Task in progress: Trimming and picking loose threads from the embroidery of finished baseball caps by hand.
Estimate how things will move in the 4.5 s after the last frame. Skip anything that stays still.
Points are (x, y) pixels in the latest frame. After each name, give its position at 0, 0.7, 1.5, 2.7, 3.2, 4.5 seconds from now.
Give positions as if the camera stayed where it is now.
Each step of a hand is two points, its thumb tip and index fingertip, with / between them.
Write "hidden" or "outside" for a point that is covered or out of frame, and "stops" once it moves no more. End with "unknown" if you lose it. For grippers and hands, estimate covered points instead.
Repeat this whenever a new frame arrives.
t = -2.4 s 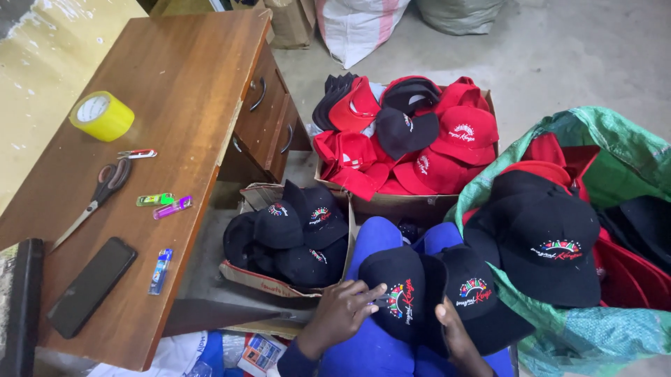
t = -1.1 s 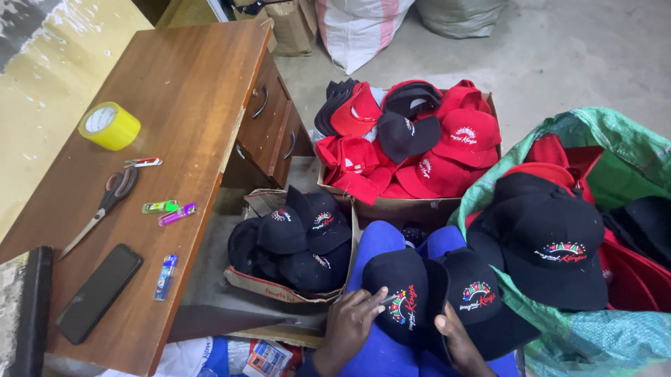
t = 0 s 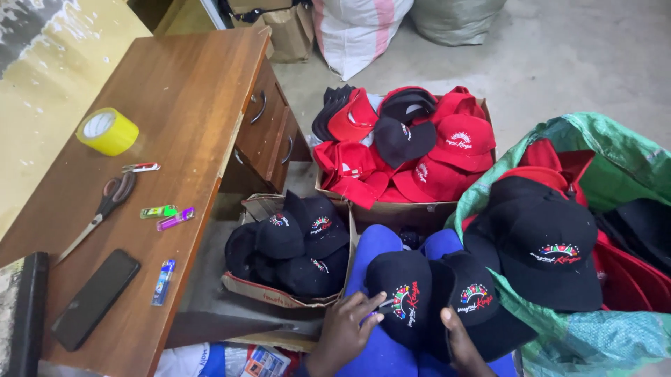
right hand: (446, 312)/(430, 298) (441, 310)/(431, 289) (450, 302)/(438, 298) (441, 309)/(434, 288) (441, 301)/(432, 280) (436, 305)/(431, 279)

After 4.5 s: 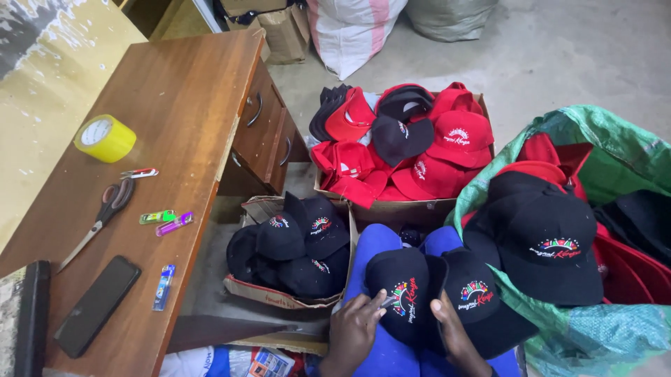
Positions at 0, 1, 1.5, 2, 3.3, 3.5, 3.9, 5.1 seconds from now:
right hand: (433, 302)/(428, 276) (451, 288)/(439, 280) (450, 292)/(440, 284) unknown

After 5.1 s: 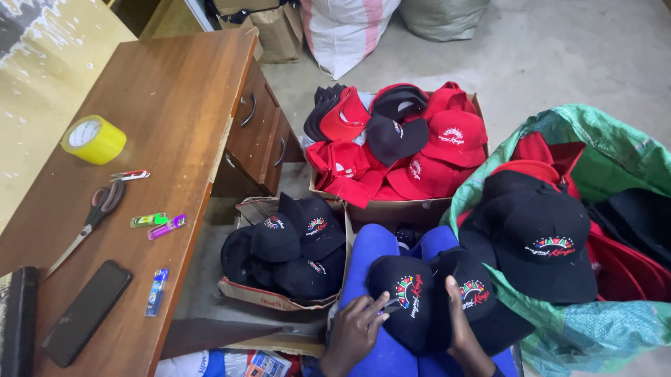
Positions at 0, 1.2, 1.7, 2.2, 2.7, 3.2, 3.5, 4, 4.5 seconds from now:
left hand: (383, 314)/(386, 295) (383, 310)/(385, 291) (378, 308)/(386, 290) (378, 305)/(388, 288) (373, 305)/(388, 293) (373, 300)/(389, 288) (374, 300)/(388, 289) (390, 317)/(388, 295) (394, 313)/(390, 296)

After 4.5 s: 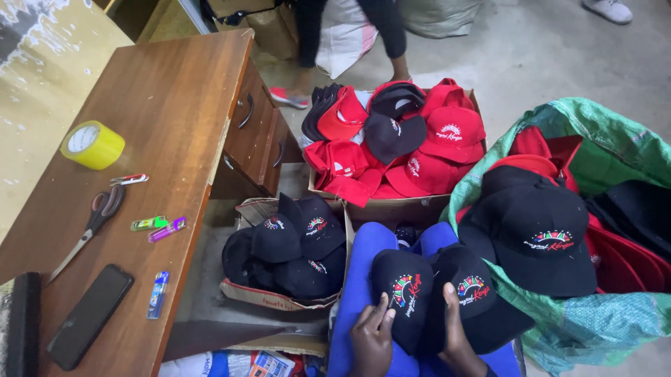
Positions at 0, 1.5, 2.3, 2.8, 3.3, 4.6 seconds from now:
left hand: (392, 314)/(387, 297) (389, 317)/(390, 298) (383, 316)/(389, 297) (382, 310)/(384, 289) (375, 312)/(382, 290) (377, 311)/(382, 289)
right hand: (448, 293)/(437, 280) (438, 294)/(427, 274) (435, 294)/(426, 272) (428, 305)/(422, 278) (430, 304)/(420, 281) (431, 305)/(414, 279)

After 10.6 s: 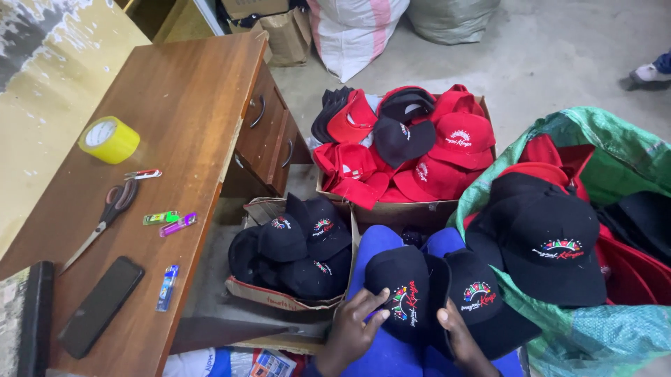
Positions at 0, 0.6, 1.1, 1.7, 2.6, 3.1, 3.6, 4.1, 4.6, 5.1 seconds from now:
small purple thread snips: (377, 309) (378, 307) (379, 303) (377, 308) (379, 300) (380, 300) (388, 310) (395, 312) stops
left hand: (385, 313)/(388, 293) (383, 312)/(387, 293) (380, 311)/(386, 295) (381, 312)/(386, 291) (375, 304)/(386, 292) (379, 304)/(389, 291) (387, 315)/(393, 297) (393, 318)/(399, 301) (388, 315)/(401, 303) (393, 318)/(399, 300)
right hand: (441, 311)/(426, 285) (440, 315)/(428, 285) (440, 320)/(430, 288) (437, 325)/(427, 290) (430, 332)/(421, 292) (430, 330)/(421, 292) (438, 295)/(420, 288) (435, 292)/(426, 285) stops

